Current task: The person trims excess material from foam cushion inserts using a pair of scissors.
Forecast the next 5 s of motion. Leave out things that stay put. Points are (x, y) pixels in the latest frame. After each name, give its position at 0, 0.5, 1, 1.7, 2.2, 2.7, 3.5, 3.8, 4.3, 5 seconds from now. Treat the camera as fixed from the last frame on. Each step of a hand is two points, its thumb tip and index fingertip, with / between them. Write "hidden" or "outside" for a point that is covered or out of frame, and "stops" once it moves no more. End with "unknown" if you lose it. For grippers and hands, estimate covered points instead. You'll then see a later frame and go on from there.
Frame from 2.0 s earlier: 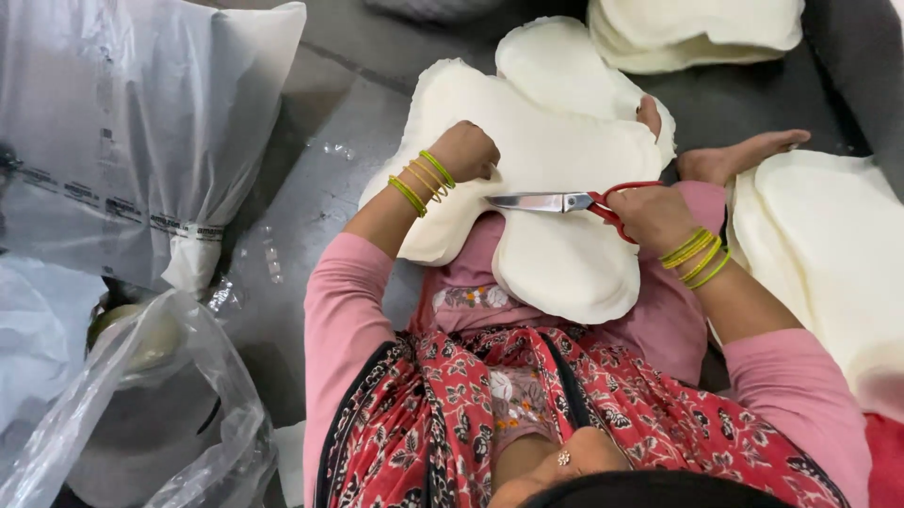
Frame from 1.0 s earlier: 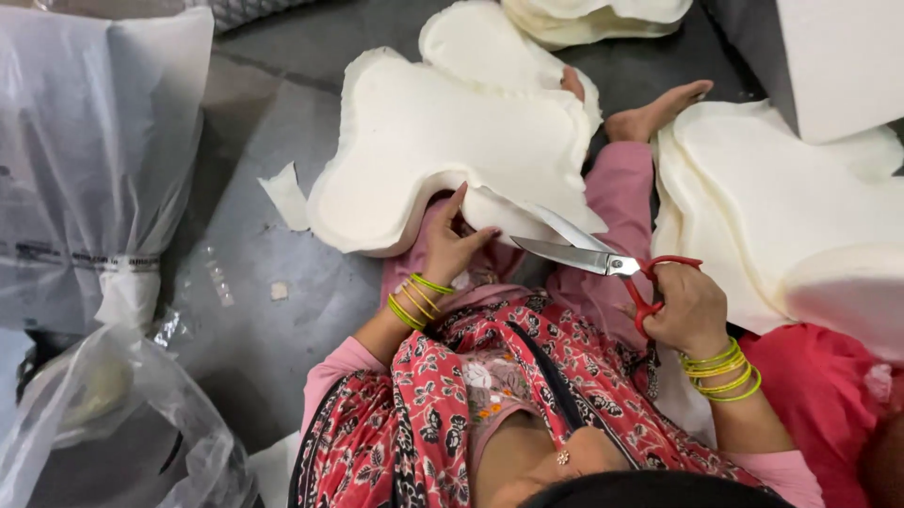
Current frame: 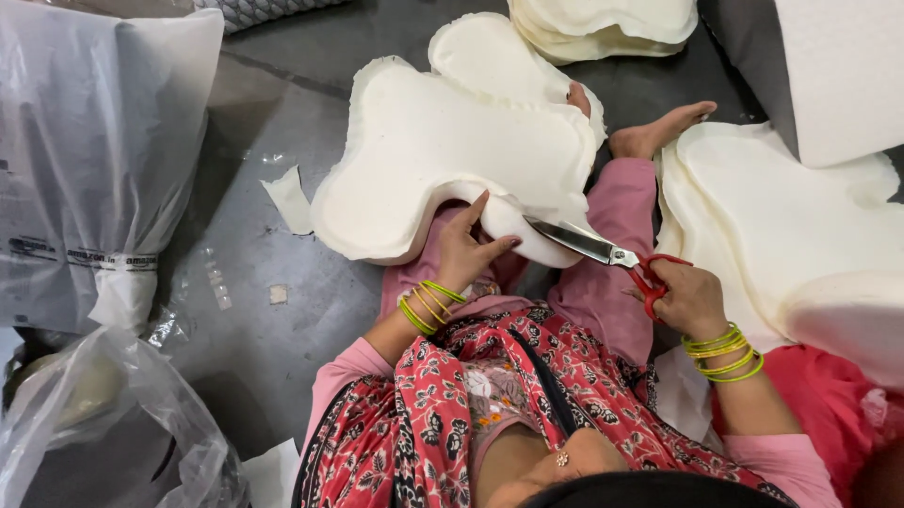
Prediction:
red-handled scissors: (621, 257) (618, 256) (622, 258) (641, 262) (646, 247) (639, 229) (565, 224) (566, 227) (578, 219) (697, 269)
cream contoured foam cushion insert: (455, 155) (455, 155) (455, 157) (470, 167) (474, 164) (456, 170) (446, 159) (444, 158) (444, 159) (466, 170)
left hand: (516, 242)/(484, 192) (523, 246)/(490, 196) (534, 249)/(501, 198) (557, 260)/(531, 206) (551, 252)/(518, 202) (501, 230)/(471, 194) (496, 232)/(468, 197) (500, 231)/(468, 197) (497, 231)/(468, 202) (505, 217)/(472, 186)
right hand: (629, 289)/(657, 282) (627, 294)/(653, 278) (629, 297)/(655, 279) (665, 299)/(689, 288) (654, 288)/(676, 277) (625, 267)/(636, 269) (586, 251)/(602, 229) (588, 257)/(604, 234) (600, 256)/(617, 246) (658, 298)/(679, 301)

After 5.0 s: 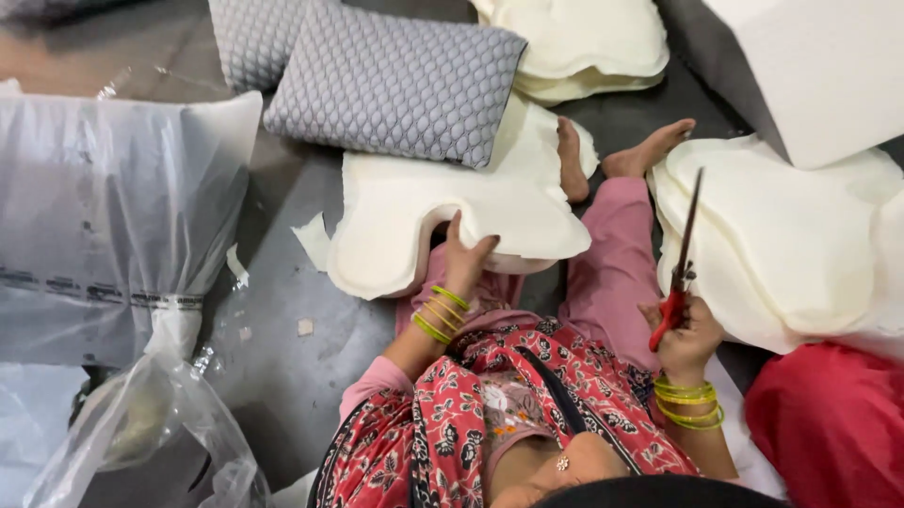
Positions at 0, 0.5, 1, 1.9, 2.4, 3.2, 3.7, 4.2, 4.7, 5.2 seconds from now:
red-handled scissors: (681, 272) (717, 297) (650, 287) (583, 288) (596, 294) (628, 325) (635, 332) (634, 340) (635, 338) (628, 333)
cream contoured foam cushion insert: (455, 198) (505, 259) (478, 248) (451, 241) (455, 259) (472, 284) (469, 275) (468, 269) stops
left hand: (493, 237)/(462, 212) (449, 243)/(457, 200) (449, 271)/(408, 224) (450, 280)/(359, 216) (464, 294)/(371, 223) (521, 323)/(440, 257) (531, 326)/(461, 265) (542, 339)/(482, 280) (548, 348)/(496, 286) (552, 353)/(507, 294)
right hand: (648, 304)/(668, 305) (685, 339)/(717, 333) (633, 337)/(650, 313) (582, 339)/(599, 292) (599, 338)/(611, 310) (626, 372)/(645, 339) (633, 379)/(654, 353) (633, 390)/(656, 362) (631, 387)/(652, 361) (628, 382)/(652, 359)

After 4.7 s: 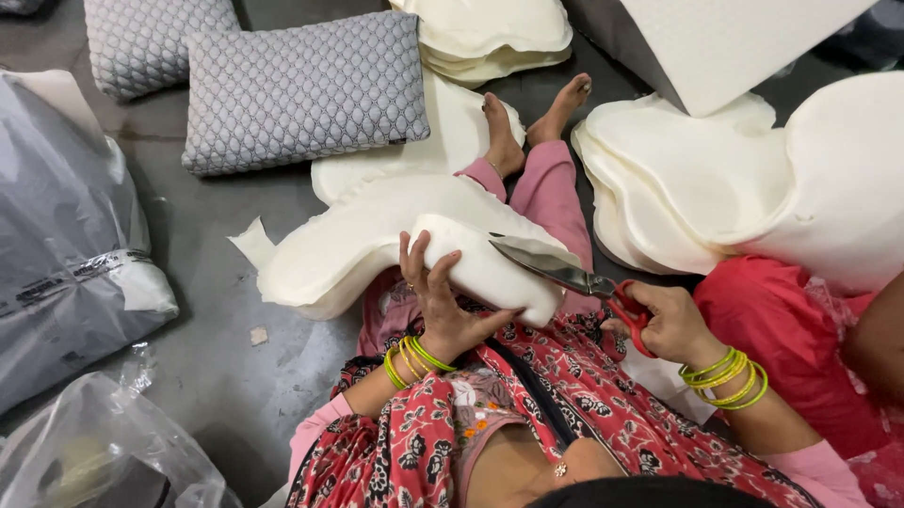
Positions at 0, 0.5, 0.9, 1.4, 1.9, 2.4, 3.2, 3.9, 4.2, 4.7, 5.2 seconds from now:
red-handled scissors: (599, 285) (592, 281) (598, 289) (580, 298) (583, 298) (593, 297) (587, 286) (611, 240) (646, 224) (598, 225) (577, 225)
cream contoured foam cushion insert: (424, 237) (421, 237) (428, 236) (438, 235) (437, 233) (434, 234) (429, 235) (369, 208) (349, 206) (342, 223) (340, 217)
left hand: (517, 307)/(454, 252) (522, 312)/(467, 258) (507, 300)/(438, 248) (501, 299)/(428, 250) (504, 302)/(430, 252) (509, 306)/(438, 256) (501, 303)/(432, 252) (256, 203)/(224, 190) (223, 209)/(200, 195) (201, 225)/(190, 206) (197, 224)/(187, 208)
right hand: (602, 332)/(618, 304) (599, 329)/(618, 302) (604, 341)/(620, 297) (582, 348)/(599, 301) (586, 346)/(606, 312) (598, 341)/(622, 318) (588, 329)/(615, 308) (609, 289)/(633, 259) (651, 271)/(676, 231) (612, 264)/(627, 219) (594, 259)/(611, 227)

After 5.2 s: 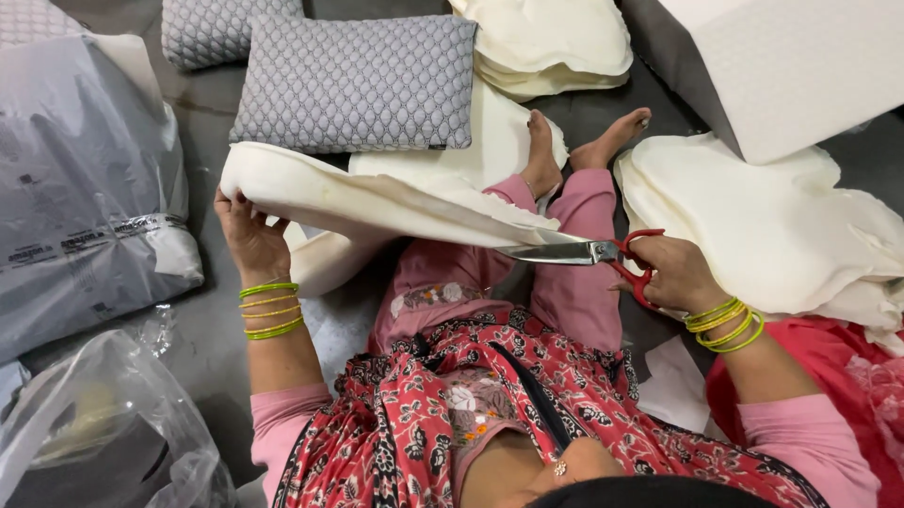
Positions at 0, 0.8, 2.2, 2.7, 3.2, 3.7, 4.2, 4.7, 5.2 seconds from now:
red-handled scissors: (600, 251) (586, 260) (570, 257) (564, 253) (599, 217) (545, 242) (515, 266) (586, 279) (740, 308)
cream contoured foam cushion insert: (370, 209) (381, 213) (401, 215) (402, 214) (401, 203) (400, 235) (384, 239) (415, 209) (568, 83)
left hand: (237, 196)/(229, 179) (256, 199)/(238, 180) (280, 208)/(253, 187) (275, 213)/(252, 188) (272, 205)/(252, 188) (475, 306)/(396, 254) (441, 252)/(408, 232) (428, 220)/(404, 180) (455, 116)/(482, 84)
right hand: (613, 288)/(635, 259) (601, 298)/(617, 266) (590, 289)/(608, 266) (585, 283)/(600, 261) (592, 264)/(607, 245) (540, 292)/(540, 269) (510, 314)/(510, 297) (563, 321)/(575, 313) (686, 339)/(716, 326)

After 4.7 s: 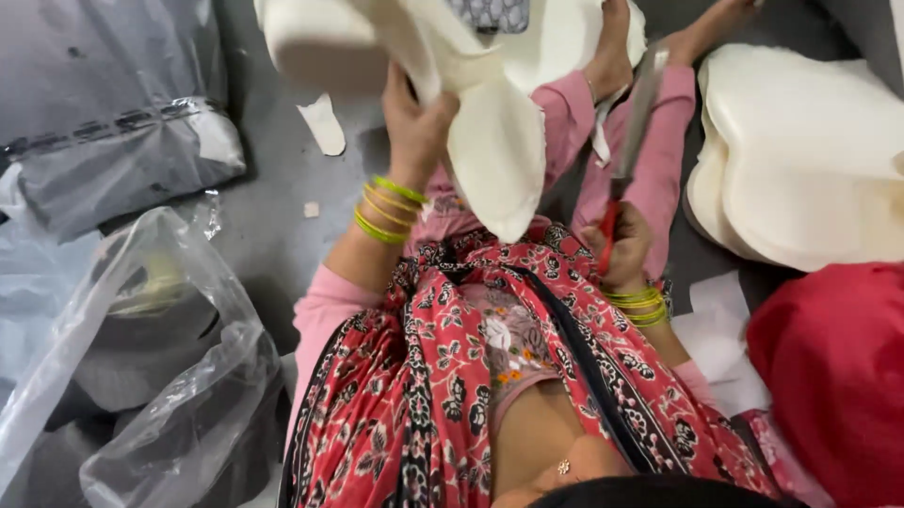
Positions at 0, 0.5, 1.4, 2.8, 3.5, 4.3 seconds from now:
red-handled scissors: (619, 183) (793, 221) (728, 197) (675, 240) (688, 219) (682, 203)
cream contoured foam cushion insert: (435, 78) outside (527, 92) (538, 77) (524, 68) (516, 66)
left hand: (449, 92)/(425, 39) outside (527, 129)/(570, 112) (556, 87)/(566, 79) (552, 89)/(562, 83) (557, 91)/(563, 86)
right hand: (585, 226)/(600, 221) (719, 250)/(758, 240) (700, 247)/(743, 233) (656, 275)/(699, 261) (677, 262)/(721, 245) (682, 247)/(722, 232)

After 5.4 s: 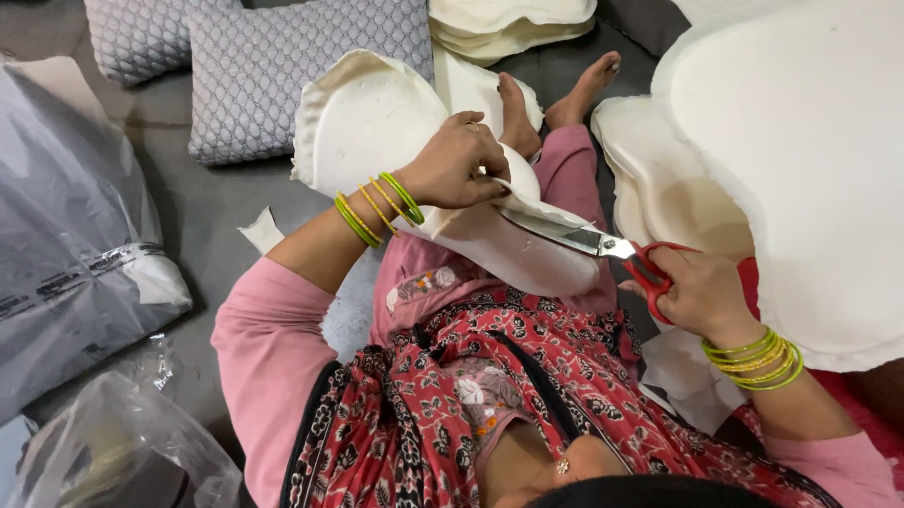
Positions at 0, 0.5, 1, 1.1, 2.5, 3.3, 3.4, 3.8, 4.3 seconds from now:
red-handled scissors: (613, 246) (618, 243) (596, 239) (597, 239) (595, 279) (587, 279) (588, 278) (608, 287) (592, 299)
cream contoured foam cushion insert: (445, 181) (443, 181) (441, 188) (440, 188) (441, 196) (439, 194) (437, 195) (439, 193) (449, 202)
left hand: (499, 191)/(497, 185) (498, 192)/(496, 186) (499, 193)/(496, 186) (499, 190)/(498, 182) (516, 145)/(506, 140) (510, 142)/(504, 135) (509, 142)/(505, 137) (503, 133)/(497, 130) (504, 148)/(498, 148)
right hand: (628, 285)/(654, 262) (623, 284)/(658, 256) (612, 277)/(641, 261) (619, 275)/(640, 260) (595, 324)/(634, 310) (595, 311)/(620, 300) (591, 312)/(619, 303) (596, 333)/(633, 317) (598, 338)/(630, 320)

